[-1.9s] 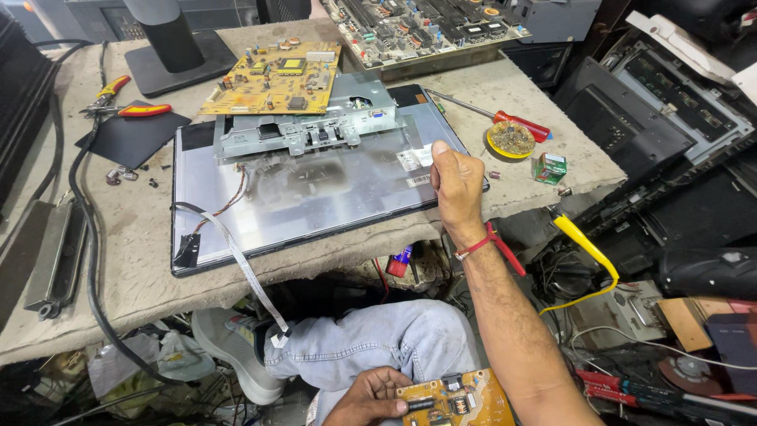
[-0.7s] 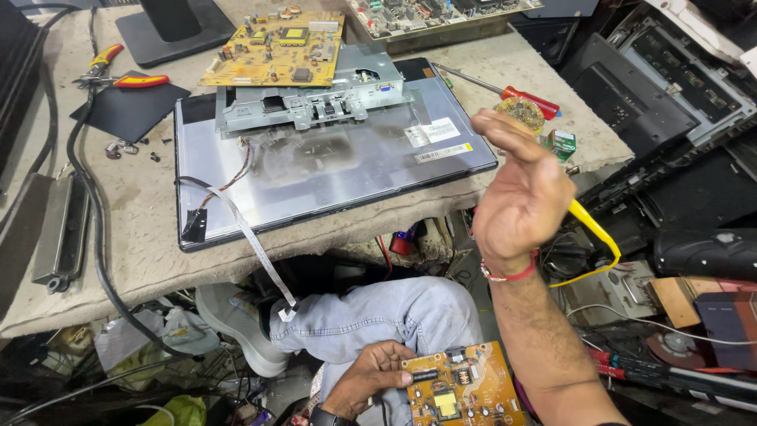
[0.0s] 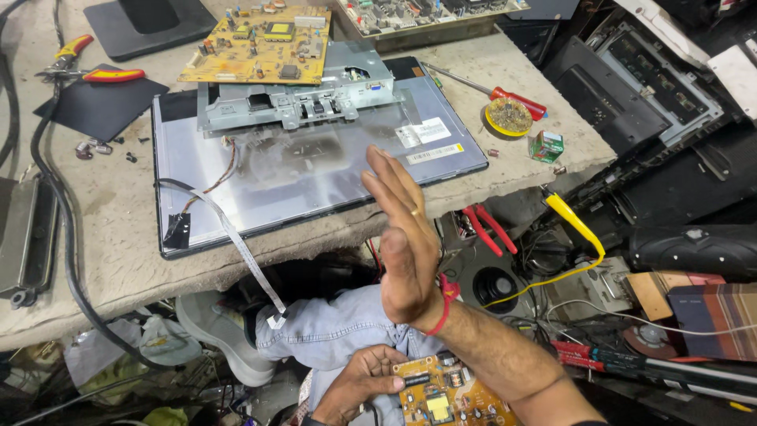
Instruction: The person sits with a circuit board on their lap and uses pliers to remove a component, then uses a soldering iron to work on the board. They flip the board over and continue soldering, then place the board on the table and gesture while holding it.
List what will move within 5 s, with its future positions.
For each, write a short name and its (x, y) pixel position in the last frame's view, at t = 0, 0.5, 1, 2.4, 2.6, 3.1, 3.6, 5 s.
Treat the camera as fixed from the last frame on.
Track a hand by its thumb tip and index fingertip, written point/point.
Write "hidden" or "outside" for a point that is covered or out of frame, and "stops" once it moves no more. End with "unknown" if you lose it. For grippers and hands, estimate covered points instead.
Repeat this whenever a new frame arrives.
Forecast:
brown power supply circuit board: (455, 396) (457, 396) (457, 397) (444, 385) (441, 392) (451, 387) (445, 394) (454, 386)
right hand: (405, 243)/(380, 182) (527, 166)/(481, 121) unknown

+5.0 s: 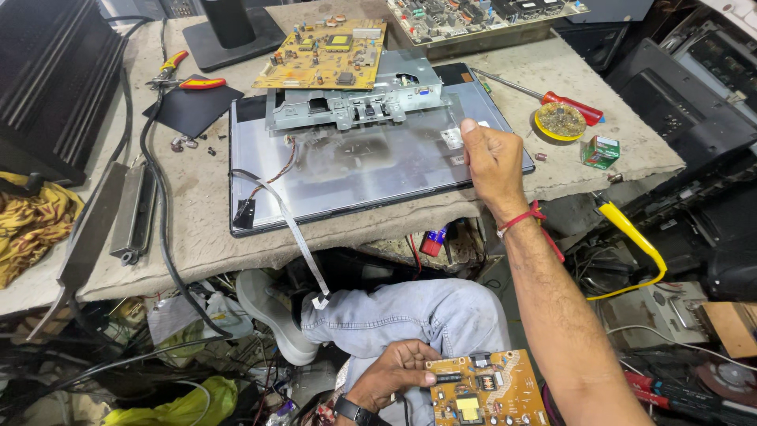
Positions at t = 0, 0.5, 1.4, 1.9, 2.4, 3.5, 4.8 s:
brown power supply circuit board: (485, 394) (479, 393) (486, 391) (483, 391) (487, 401) (482, 397) (497, 419)
left hand: (435, 376)/(441, 360) (427, 377)/(433, 360) (433, 379)/(440, 362) (432, 380)/(439, 363) (437, 379)/(443, 364) (433, 381)/(439, 365) (420, 356)/(426, 342)
right hand: (470, 123)/(472, 163) (625, 121)/(582, 126) (437, 141)/(458, 165) (440, 133)/(456, 158) (546, 127)/(543, 110) (506, 157)/(504, 177) outside/(313, 369)

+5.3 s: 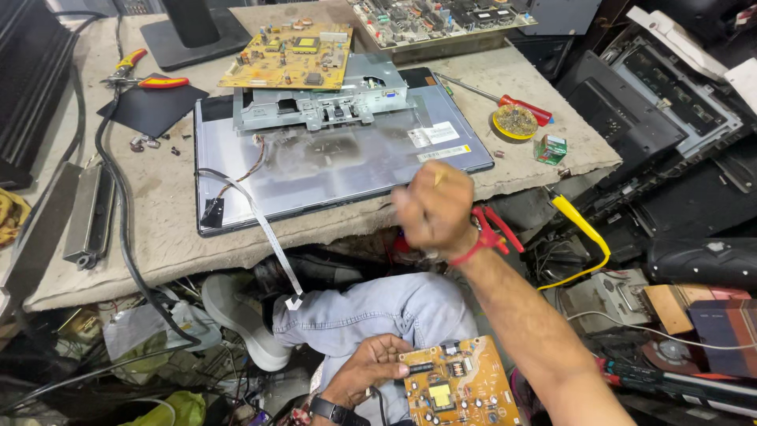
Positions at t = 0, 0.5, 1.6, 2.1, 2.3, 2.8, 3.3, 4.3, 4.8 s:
brown power supply circuit board: (457, 385) (457, 383) (453, 378) (453, 382) (450, 380) (452, 378) (455, 393) (452, 374) (445, 374)
right hand: (400, 188)/(423, 205) (436, 132)/(432, 165) (404, 153)/(419, 126) (562, 84)/(496, 166) (399, 185)/(347, 206) (389, 170)/(426, 119) (496, 132)/(446, 133) (448, 167)/(429, 128) (638, 118)/(534, 28)

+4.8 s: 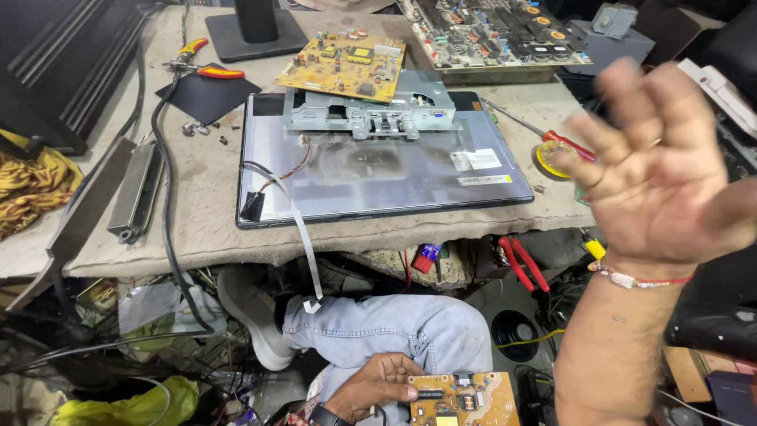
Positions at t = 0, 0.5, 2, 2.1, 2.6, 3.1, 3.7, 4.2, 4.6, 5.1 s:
right hand: outside/(662, 76) (602, 163)/(551, 179) (488, 152)/(493, 183) (488, 153)/(493, 182) (488, 153)/(493, 183) (487, 153)/(493, 183) (487, 152)/(494, 182) (705, 117)/(561, 104) outside/(751, 153) (481, 159)/(491, 182)

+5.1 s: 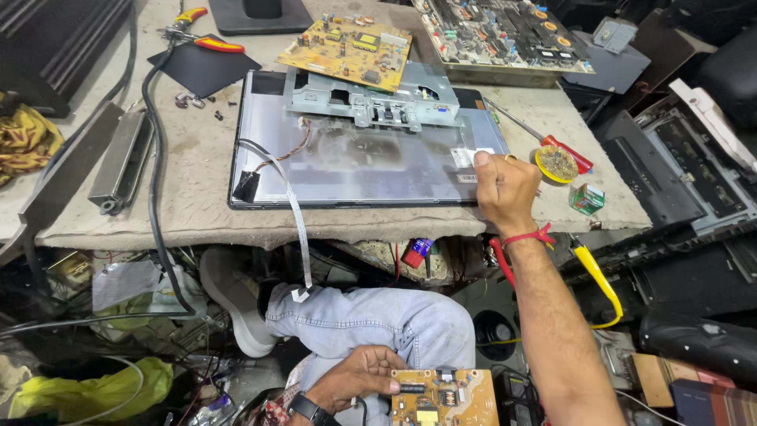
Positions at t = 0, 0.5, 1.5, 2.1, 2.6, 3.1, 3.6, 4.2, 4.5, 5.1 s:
right hand: (484, 159)/(489, 183) (466, 160)/(478, 184) (467, 157)/(479, 184) (467, 160)/(480, 186) (440, 271)/(338, 264) (701, 211)/(611, 106) (601, 175)/(467, 151) (518, 165)/(622, 106) (539, 156)/(627, 105) (637, 182)/(492, 149)

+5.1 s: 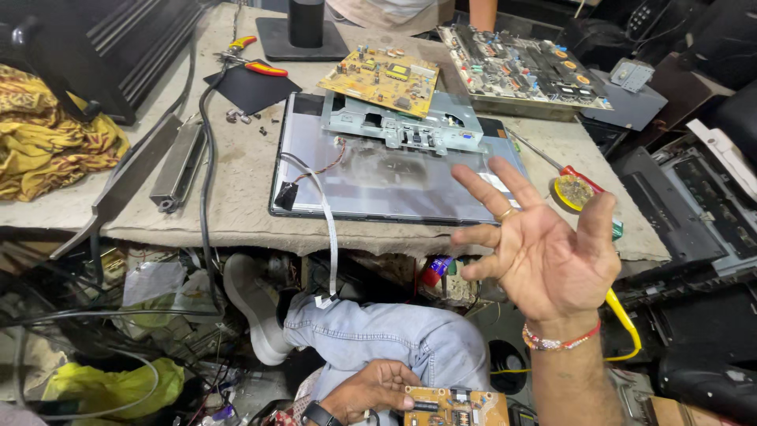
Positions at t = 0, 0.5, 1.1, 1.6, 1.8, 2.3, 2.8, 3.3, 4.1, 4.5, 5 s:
right hand: (631, 195)/(499, 163) (593, 214)/(457, 174) (611, 235)/(510, 168) (664, 248)/(539, 153) (722, 323)/(571, 165) outside/(598, 178) (604, 280)/(602, 166) (466, 198)/(531, 164) (484, 209)/(512, 174) (466, 239)/(573, 235) (491, 200)/(473, 208)

